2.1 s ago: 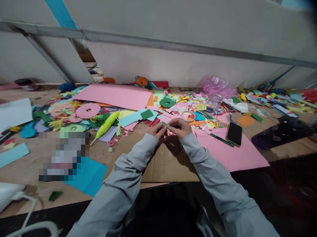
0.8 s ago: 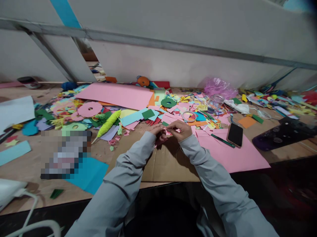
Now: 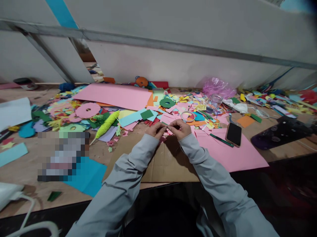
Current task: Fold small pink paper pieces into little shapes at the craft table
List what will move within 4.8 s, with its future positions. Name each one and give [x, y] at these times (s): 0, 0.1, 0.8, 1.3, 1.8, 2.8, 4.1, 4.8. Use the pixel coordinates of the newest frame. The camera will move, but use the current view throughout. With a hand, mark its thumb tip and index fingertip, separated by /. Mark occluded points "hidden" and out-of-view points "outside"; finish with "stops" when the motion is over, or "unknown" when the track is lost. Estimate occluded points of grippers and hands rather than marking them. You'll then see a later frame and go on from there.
left hand: [167, 128]/[166, 129] [167, 127]/[166, 128] [165, 125]/[163, 126] [166, 126]/[165, 127] [167, 126]/[165, 127] [169, 128]/[167, 129] [170, 130]/[169, 130] [173, 133]/[170, 135]
right hand: [168, 127]/[170, 127] [168, 127]/[169, 127] [176, 120]/[176, 118] [183, 127]/[182, 126] [179, 126]/[177, 122] [174, 132]/[172, 131] [176, 129]/[174, 130] [174, 134]/[174, 134]

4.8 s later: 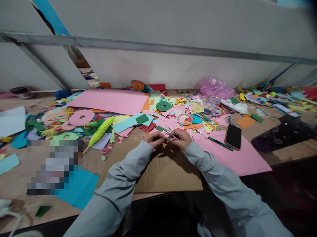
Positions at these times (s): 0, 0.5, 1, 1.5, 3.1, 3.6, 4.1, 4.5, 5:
small folded pink paper piece: [166, 136] [166, 134] [150, 126] hidden hidden hidden hidden hidden hidden
small metal scissors: [171, 135] [168, 135] [164, 135] [165, 137] [182, 135] [183, 138] stops
left hand: [167, 139]/[166, 140] [167, 136]/[166, 139] [148, 126]/[149, 128] [120, 138]/[120, 133] [120, 152]/[121, 147] [119, 150]/[117, 146] stops
right hand: [169, 139]/[170, 140] [168, 138]/[169, 138] [167, 138]/[168, 138] [166, 139]/[169, 139] [177, 134]/[179, 135] [180, 130]/[183, 133] stops

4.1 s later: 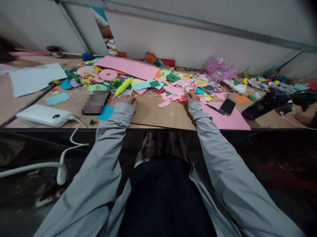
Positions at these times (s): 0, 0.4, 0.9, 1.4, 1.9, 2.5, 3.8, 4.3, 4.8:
small metal scissors: [187, 94] [187, 94] [188, 94] [188, 93] [191, 96] [195, 99] stops
left hand: [136, 101]/[135, 100] [137, 100]/[134, 100] [136, 100]/[134, 100] [136, 100]/[135, 100] [143, 105]/[143, 98] [155, 115]/[155, 106] [152, 117]/[154, 110] [167, 97]/[166, 97] [173, 103]/[169, 104]
right hand: [185, 95]/[187, 98] [185, 96]/[186, 99] [184, 96]/[185, 99] [185, 97]/[185, 99] [190, 100]/[191, 96] [177, 94]/[178, 94] [176, 107]/[172, 104] [177, 109]/[175, 109] [183, 105]/[177, 103]

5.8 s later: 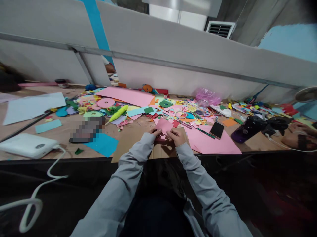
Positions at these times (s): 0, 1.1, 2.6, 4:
left hand: [164, 130]/[162, 131] [166, 130]/[164, 134] [169, 135]/[166, 136] [166, 131]/[164, 133]
right hand: [167, 132]/[168, 136] [167, 132]/[168, 134] [167, 132]/[170, 133] [167, 133]/[168, 130]

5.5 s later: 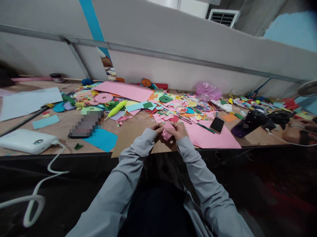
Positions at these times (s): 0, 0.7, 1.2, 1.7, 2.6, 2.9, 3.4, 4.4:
right hand: [166, 129]/[167, 125] [168, 128]/[171, 125] [167, 129]/[168, 127] [168, 127]/[169, 126] [167, 128]/[169, 124] [167, 127]/[169, 126] [168, 127]/[168, 124] [172, 126]/[173, 118]

